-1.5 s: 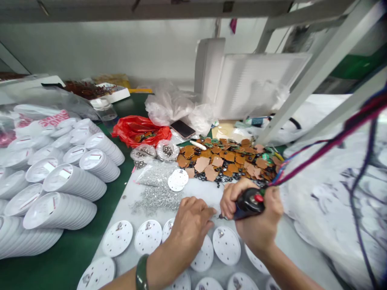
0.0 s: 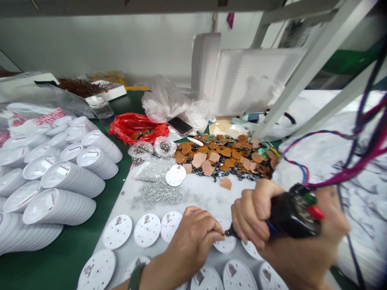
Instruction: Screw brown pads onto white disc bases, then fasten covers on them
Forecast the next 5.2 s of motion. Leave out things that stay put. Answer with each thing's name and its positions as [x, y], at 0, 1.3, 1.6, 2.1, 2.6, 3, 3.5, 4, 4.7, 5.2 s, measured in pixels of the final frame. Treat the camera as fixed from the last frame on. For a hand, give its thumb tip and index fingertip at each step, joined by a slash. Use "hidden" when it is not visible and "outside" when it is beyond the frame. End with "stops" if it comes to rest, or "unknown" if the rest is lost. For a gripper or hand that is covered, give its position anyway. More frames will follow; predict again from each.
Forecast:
black electric screwdriver: [283, 217] [239, 224] [208, 200] [212, 206] [226, 219] [237, 232] [222, 248] [238, 218] [199, 181] [193, 182]
left hand: [222, 230]/[220, 241] [232, 265]/[223, 248] [232, 269]/[221, 256] [188, 229]/[191, 223] [196, 237]/[196, 248] [202, 247]/[203, 243] [199, 248]/[202, 248] [179, 233]/[186, 220] [173, 237]/[179, 236] [183, 202]/[186, 207]
right hand: [335, 180]/[274, 222] [265, 204]/[225, 230] [230, 179]/[199, 199] [243, 175]/[206, 206] [257, 186]/[216, 224] [259, 205]/[222, 234] [234, 228]/[205, 256] [281, 193]/[226, 219] [214, 159]/[194, 180] [207, 158]/[188, 180]

